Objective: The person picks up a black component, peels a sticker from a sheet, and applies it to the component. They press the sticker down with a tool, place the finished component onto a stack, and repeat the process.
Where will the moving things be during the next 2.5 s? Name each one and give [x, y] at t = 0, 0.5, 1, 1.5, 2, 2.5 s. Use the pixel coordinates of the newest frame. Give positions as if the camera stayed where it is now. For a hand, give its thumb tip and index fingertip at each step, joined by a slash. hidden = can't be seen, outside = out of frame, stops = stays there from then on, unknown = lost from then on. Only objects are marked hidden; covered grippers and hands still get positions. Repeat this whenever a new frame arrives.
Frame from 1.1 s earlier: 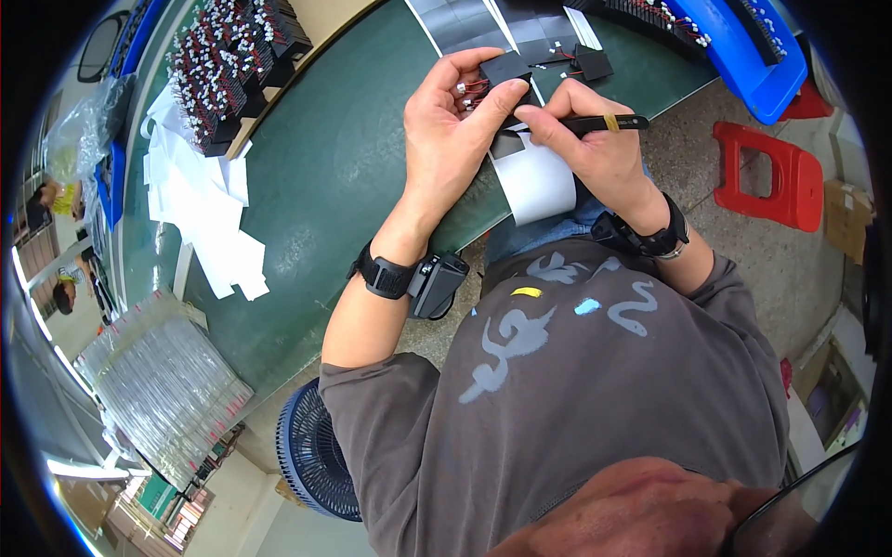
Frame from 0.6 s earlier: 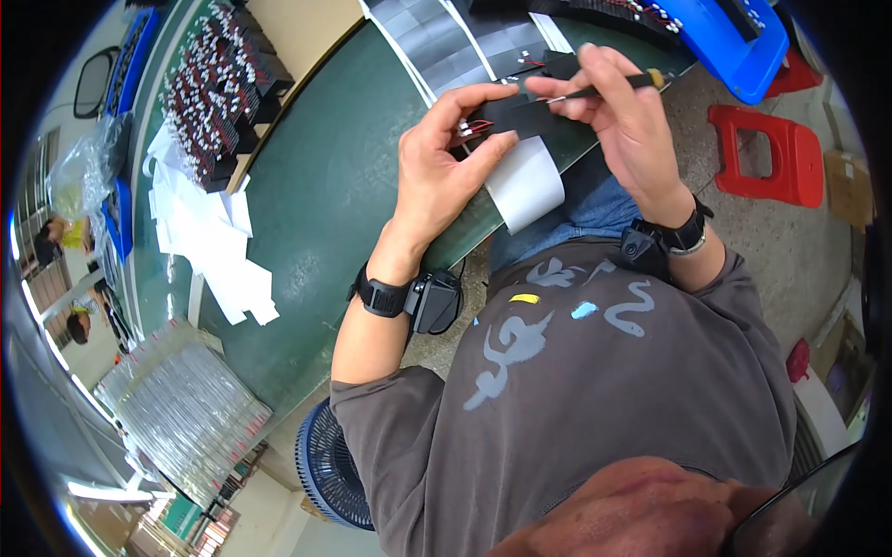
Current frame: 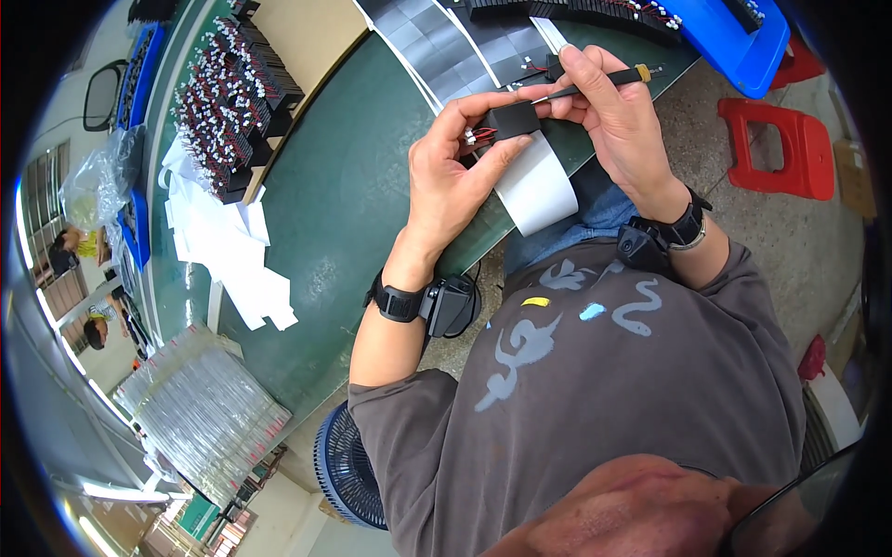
black tweezers with tape band: [599, 84] [600, 84] [599, 85] [627, 160] [635, 141] [671, 134]
flat black wired component: [514, 120] [513, 120] [512, 125] [512, 121] [568, 76] [594, 102]
right hand: [579, 60]/[573, 90] [573, 61]/[572, 92] [568, 60]/[577, 96] [578, 113]/[560, 96] [572, 120]/[566, 105] [627, 108]/[621, 93]

